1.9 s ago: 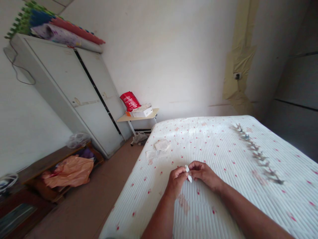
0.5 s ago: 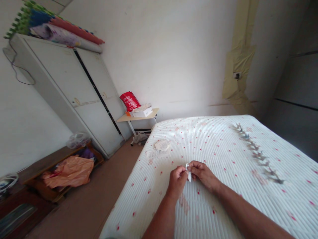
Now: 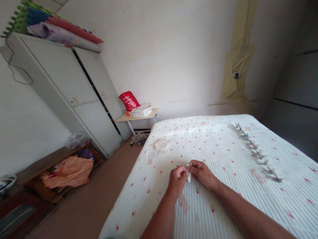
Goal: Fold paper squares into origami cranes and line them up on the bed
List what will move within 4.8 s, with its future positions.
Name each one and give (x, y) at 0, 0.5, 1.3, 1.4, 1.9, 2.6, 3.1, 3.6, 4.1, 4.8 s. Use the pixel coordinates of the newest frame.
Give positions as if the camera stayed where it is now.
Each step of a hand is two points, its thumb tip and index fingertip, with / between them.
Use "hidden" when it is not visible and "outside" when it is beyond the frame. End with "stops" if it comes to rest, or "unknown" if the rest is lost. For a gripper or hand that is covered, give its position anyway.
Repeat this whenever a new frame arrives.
left hand: (187, 173)/(187, 177) (188, 171)/(189, 175) (186, 171)/(187, 171) stops
right hand: (186, 167)/(189, 171) (193, 169)/(196, 173) (194, 169)/(192, 171) (195, 169)/(192, 172) (197, 166)/(195, 167) (194, 167)/(193, 168) (197, 166)/(195, 167) (195, 169)/(194, 168) (196, 167)/(194, 167) (196, 169)/(189, 166)

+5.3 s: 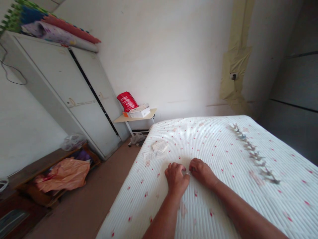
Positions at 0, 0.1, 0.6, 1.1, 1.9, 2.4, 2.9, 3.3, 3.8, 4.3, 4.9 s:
left hand: (185, 175)/(185, 172) (185, 175)/(185, 171) (183, 170)/(185, 169) (185, 171)/(186, 173) (186, 173)/(187, 176) (186, 172)/(185, 173) (186, 172)/(185, 172) (185, 175)/(189, 175) stops

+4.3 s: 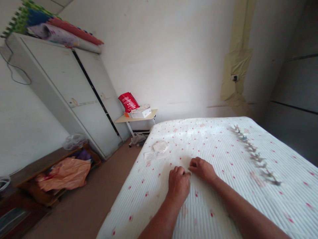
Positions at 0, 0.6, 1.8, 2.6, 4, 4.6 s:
left hand: (187, 178)/(191, 177) (187, 179)/(191, 177) (187, 179)/(190, 178) (186, 181)/(191, 177) (185, 179)/(189, 178) (182, 176)/(186, 172)
right hand: (192, 167)/(192, 168) (192, 167)/(193, 168) (190, 170)/(192, 167) (194, 168)/(191, 169) (193, 173)/(193, 174) (196, 173)/(193, 173)

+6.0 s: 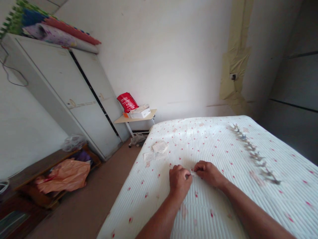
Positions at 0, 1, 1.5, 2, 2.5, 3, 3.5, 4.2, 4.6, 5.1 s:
left hand: (190, 176)/(190, 177) (181, 170)/(187, 167) (185, 176)/(189, 172) (190, 177)/(190, 175) (190, 177)/(189, 175) (189, 175)/(189, 175) (190, 175)/(190, 174) stops

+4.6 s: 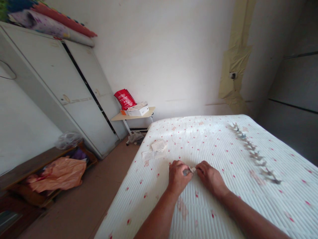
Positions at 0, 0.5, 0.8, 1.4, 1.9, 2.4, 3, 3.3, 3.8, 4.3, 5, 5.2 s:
left hand: (190, 173)/(190, 171) (190, 173)/(190, 171) (189, 173)/(190, 171) (190, 174)/(190, 171) (189, 175)/(189, 172) (184, 176)/(187, 174) (185, 175)/(187, 175) (185, 175)/(187, 175) (184, 174)/(187, 175) (182, 176)/(187, 172) (185, 170)/(189, 169) (185, 171)/(189, 169)
right hand: (200, 169)/(196, 171) (199, 169)/(197, 172) (198, 168)/(196, 173) (199, 168)/(196, 170) (202, 169)/(196, 167) (192, 173)/(193, 173) (193, 168)/(194, 173) (193, 168)/(194, 173) (193, 168)/(194, 173) (194, 168)/(195, 174) (191, 169)/(192, 174) (191, 170)/(192, 175)

